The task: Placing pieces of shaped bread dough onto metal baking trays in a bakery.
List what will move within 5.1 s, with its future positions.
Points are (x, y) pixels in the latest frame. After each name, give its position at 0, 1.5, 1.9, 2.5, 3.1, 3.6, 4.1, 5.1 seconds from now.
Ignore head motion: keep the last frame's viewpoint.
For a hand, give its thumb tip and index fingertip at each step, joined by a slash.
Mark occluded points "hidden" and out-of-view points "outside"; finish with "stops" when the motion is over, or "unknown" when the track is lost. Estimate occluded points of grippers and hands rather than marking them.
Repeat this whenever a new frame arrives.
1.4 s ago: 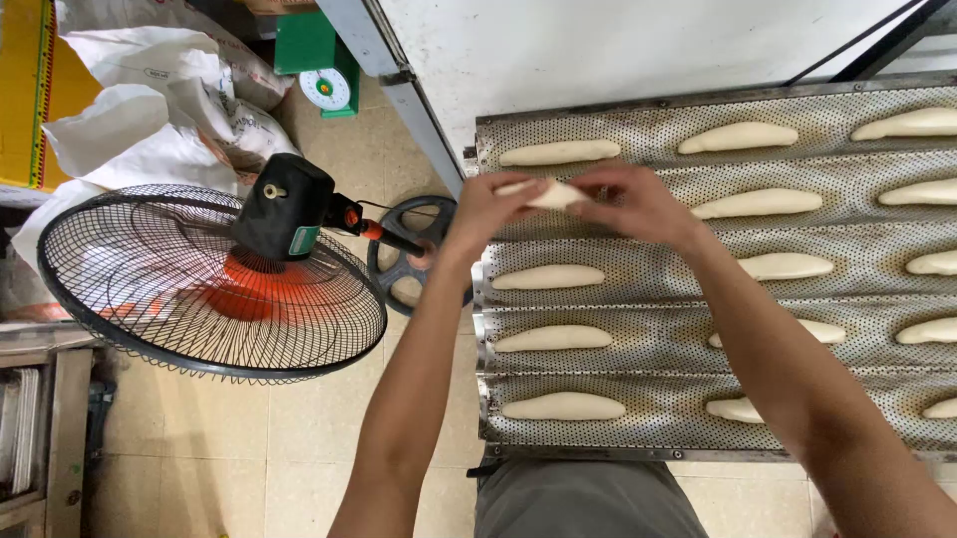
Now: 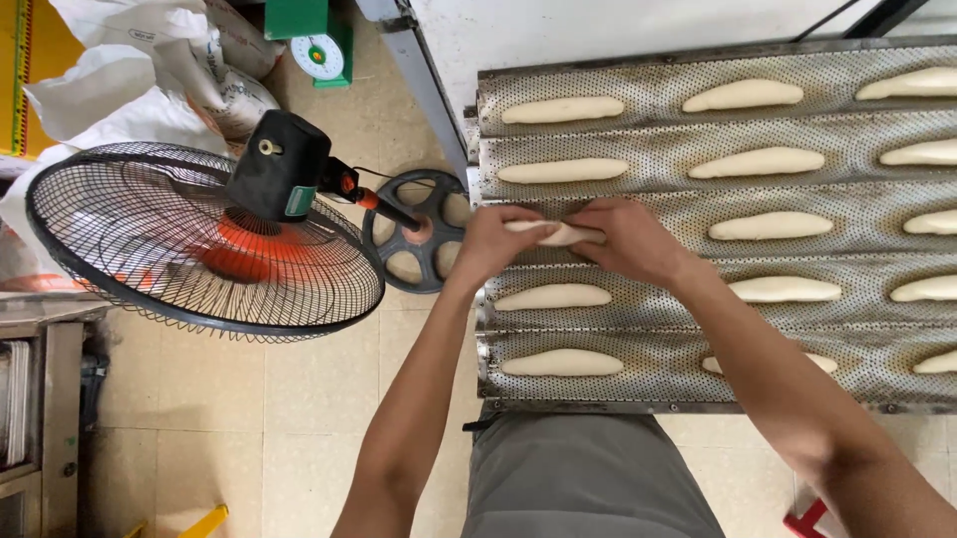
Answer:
shaped dough piece: (553, 296) (561, 296) (571, 283) (555, 291) (548, 281) stops
shaped dough piece: (562, 362) (562, 362) (562, 362) (562, 362) (536, 363) (551, 356) (545, 369) (706, 322)
shaped dough piece: (743, 96) (743, 96) (743, 96) hidden hidden hidden hidden (677, 94)
left hand: (553, 232)/(541, 226) (559, 291)/(553, 290) (549, 271)/(556, 264) (489, 290)/(473, 279) (527, 323)/(541, 329) (538, 328)/(544, 313) (511, 348)/(491, 332) (670, 60)/(656, 63)
right hand: (576, 251)/(569, 224) (585, 318)/(575, 278) (598, 300)/(590, 268) (604, 310)/(608, 290) (531, 370)/(524, 343) (580, 355)/(571, 321) (602, 363)/(604, 336) (692, 102)/(685, 93)

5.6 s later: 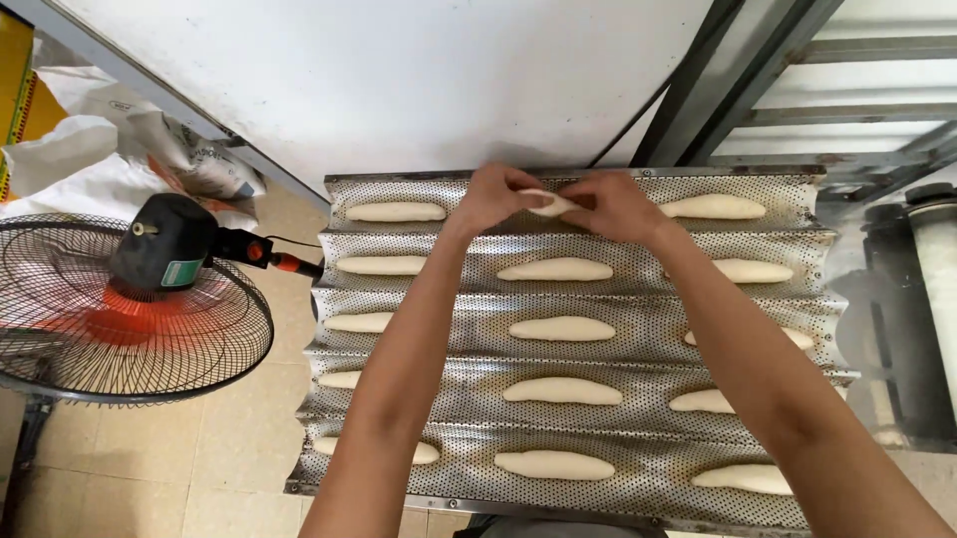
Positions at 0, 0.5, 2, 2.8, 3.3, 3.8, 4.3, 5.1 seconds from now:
shaped dough piece: (555, 269) (555, 269) (572, 249) (544, 252) stops
shaped dough piece: (561, 329) (561, 329) (561, 329) (537, 313) (559, 309) (547, 314) stops
shaped dough piece: (562, 390) (562, 390) (562, 390) (562, 390) (562, 390) (562, 390) (562, 390) (558, 360)
left hand: (546, 206)/(537, 195) (533, 194)/(533, 189) (552, 229)/(557, 230) (527, 284)/(525, 278) (564, 319)/(557, 295) (506, 306)/(510, 298) (493, 314)/(484, 299) (546, 364)/(550, 346)
right hand: (566, 219)/(560, 196) (594, 209)/(596, 193) (589, 262)/(587, 241) (540, 329)/(531, 310) (580, 327)/(574, 301) (598, 322)/(595, 307) (557, 369)/(551, 348) (584, 389)/(578, 354)

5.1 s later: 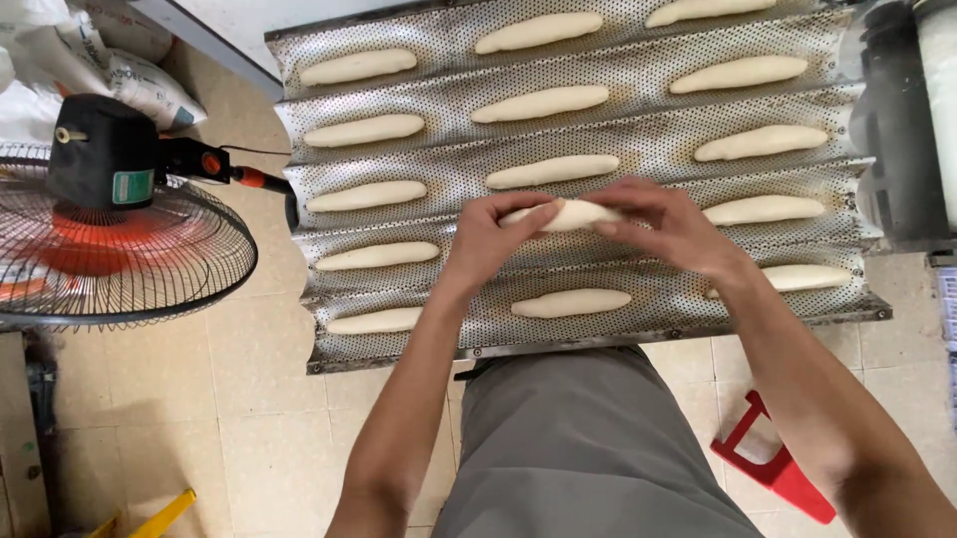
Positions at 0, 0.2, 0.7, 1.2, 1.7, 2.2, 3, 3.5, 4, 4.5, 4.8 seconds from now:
shaped dough piece: (565, 215) (567, 227) (552, 246) (580, 237) stops
shaped dough piece: (571, 303) (571, 303) (571, 303) (525, 312) (557, 296) (548, 302) (594, 307) stops
shaped dough piece: (709, 9) (709, 9) hidden hidden hidden hidden hidden (681, 14) (737, 5) outside (748, 7)
left hand: (555, 217)/(554, 203) (542, 225)/(546, 214) (498, 259)/(476, 246) (505, 304)/(507, 288) (554, 306)/(545, 282) (519, 287)/(529, 278) (484, 256)/(467, 241) (671, 11)/(655, 8) outside outside (689, 34)/(688, 9)
right hand: (597, 235)/(585, 204) (593, 235)/(589, 211) (609, 254)/(604, 225) (533, 328)/(518, 304) (576, 310)/(566, 281) (571, 311)/(565, 275) (658, 235)/(647, 212) (695, 21)/outside (764, 23)/outside outside (819, 5)/outside

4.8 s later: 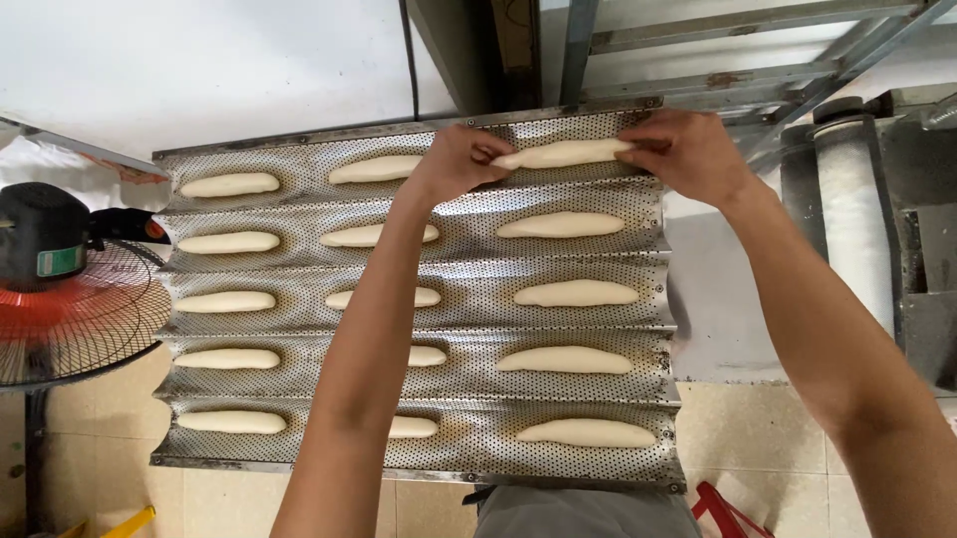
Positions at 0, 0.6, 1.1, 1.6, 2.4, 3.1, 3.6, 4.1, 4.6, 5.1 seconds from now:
shaped dough piece: (561, 224) (511, 227) (552, 229) (560, 224) (531, 239) stops
shaped dough piece: (576, 293) (576, 293) (576, 293) (576, 293) (551, 299) (551, 304) (507, 345) stops
shaped dough piece: (564, 360) (564, 360) (564, 360) (564, 360) (564, 360) (564, 360) (502, 380) (527, 405) (531, 417) (490, 434)
left hand: (509, 172)/(512, 149) (495, 187)/(486, 161) (545, 228)/(542, 219) (525, 219)/(520, 214) (538, 273)/(546, 291) (516, 288)/(516, 282) (472, 339)/(473, 323) (527, 364)/(530, 361) (526, 378)/(529, 356) (483, 385)/(471, 360)
right hand: (624, 158)/(622, 135) (515, 242)/(503, 227) (576, 248)/(564, 216) (602, 232)/(602, 209) (548, 317)/(537, 284) (602, 303)/(607, 280) (523, 378)/(518, 357) (546, 407)/(539, 368) (584, 387)/(580, 351) (578, 418)/(574, 392)

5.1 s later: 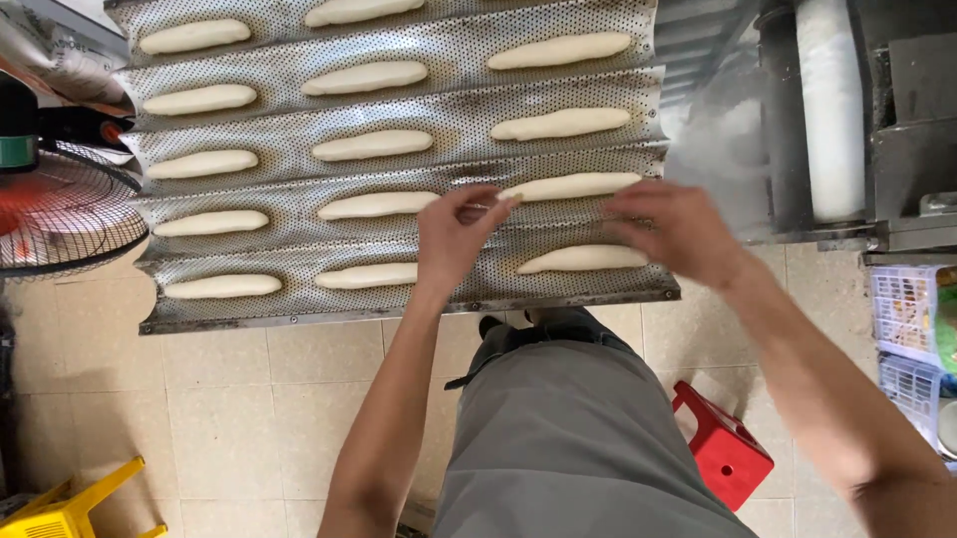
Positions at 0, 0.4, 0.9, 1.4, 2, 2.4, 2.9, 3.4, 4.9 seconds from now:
shaped dough piece: (582, 259) (550, 257) (568, 222) (576, 237) (591, 308) hidden hidden hidden hidden
perforated metal baguette tray: hidden hidden hidden hidden hidden outside outside outside (366, 418)
left hand: (514, 207)/(496, 195) (544, 235)/(546, 232) (549, 221)/(552, 206) (530, 243)/(514, 237) (455, 311)/(463, 297) outside outside outside outside
right hand: (608, 230)/(602, 207) (555, 271)/(536, 252) (597, 245)/(583, 216) (620, 241)/(624, 215) (506, 273)/(490, 252) (392, 433)/(376, 429) outside outside (699, 161)/(714, 154)

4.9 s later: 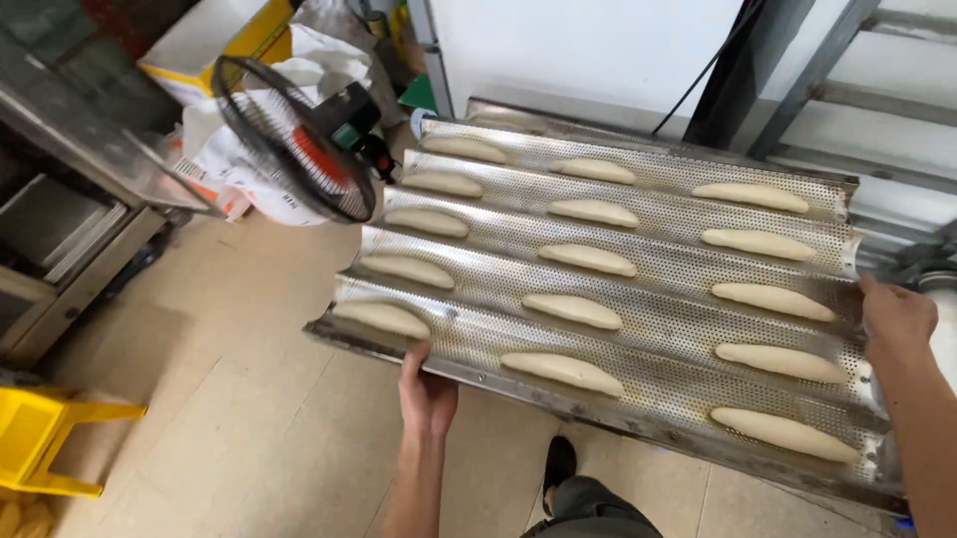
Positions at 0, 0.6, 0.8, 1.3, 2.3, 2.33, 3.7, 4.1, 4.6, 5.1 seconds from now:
perforated metal baguette tray: (606, 284) (621, 251) (612, 254) (602, 253) stops
shaped dough piece: (465, 148) (465, 148) (465, 148) (465, 148) (497, 105) (497, 99) (483, 95) stops
shaped dough piece: (443, 182) (443, 182) (443, 182) (443, 182) (443, 182) (443, 182) (477, 148) (489, 146) (487, 146) (481, 144)
shaped dough piece: (426, 221) (426, 221) (426, 221) (426, 221) (426, 221) (426, 221) (426, 221) (426, 221) (426, 221) (464, 206)
left hand: (422, 346)/(431, 327) (449, 286)/(469, 308) (447, 288)/(453, 339) (448, 167)/(463, 178) (499, 104)/(500, 108) (496, 97)/(500, 101) (478, 143)/(478, 154) (473, 127)/(484, 137) (457, 141)/(448, 135) (452, 156)/(452, 172)
right hand: (868, 280)/(879, 284) (873, 274)/(875, 286) (857, 279)/(879, 279) (576, 137)/(577, 125) (510, 125)/(514, 114) (509, 119)/(514, 109) (478, 160)/(486, 144) (502, 155)/(509, 150) (516, 158)/(522, 148) (437, 173)/(439, 165)

